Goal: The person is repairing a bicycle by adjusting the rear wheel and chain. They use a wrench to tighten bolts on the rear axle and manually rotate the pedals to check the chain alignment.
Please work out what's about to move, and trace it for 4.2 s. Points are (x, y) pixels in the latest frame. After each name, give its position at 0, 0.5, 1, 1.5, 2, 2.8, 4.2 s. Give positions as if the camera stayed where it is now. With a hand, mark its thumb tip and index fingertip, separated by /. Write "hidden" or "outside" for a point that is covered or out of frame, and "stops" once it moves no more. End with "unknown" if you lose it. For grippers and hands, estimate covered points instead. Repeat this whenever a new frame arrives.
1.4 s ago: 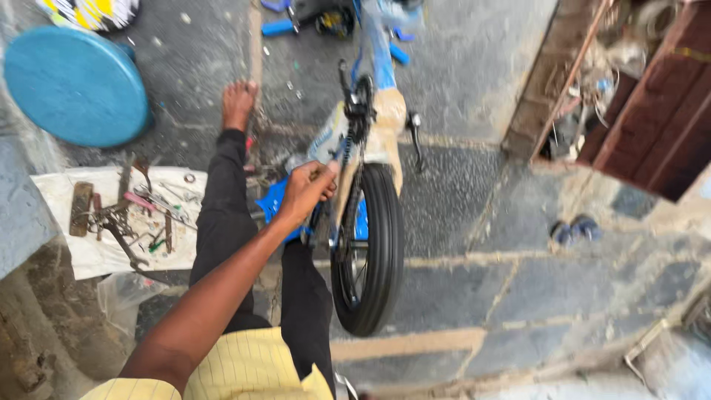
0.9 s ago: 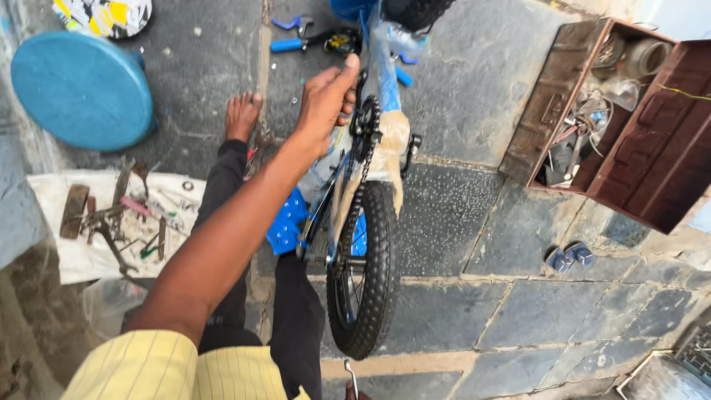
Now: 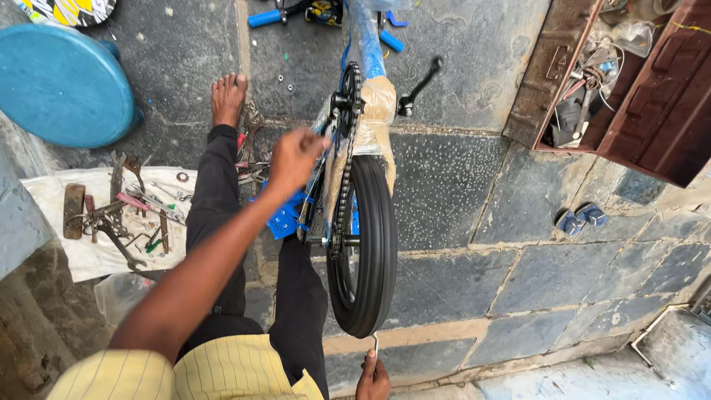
silver wrench: (375, 350) (364, 357) (363, 352) (366, 351) (366, 355) (373, 344) (407, 348)
black pedal crank with chainring: (347, 102) (360, 103) (358, 90) (353, 87) (346, 88) (339, 89) (345, 108)
rear bicycle wheel with black tire: (362, 244) (368, 244) (368, 239) (367, 240) (363, 241) (361, 231) (349, 257)
left hand: (329, 142)/(320, 142) (353, 129)/(336, 114) (342, 87)/(343, 82) (342, 26)/(341, 25) (327, 60)/(339, 57) (252, 143)/(251, 104) (315, 77)/(319, 55)
right hand: (372, 348)/(369, 356) (362, 346)/(356, 361) (365, 343)/(357, 363) (364, 346)/(357, 367) (364, 342)/(358, 360) (363, 338)/(357, 354) (399, 344)/(390, 345)

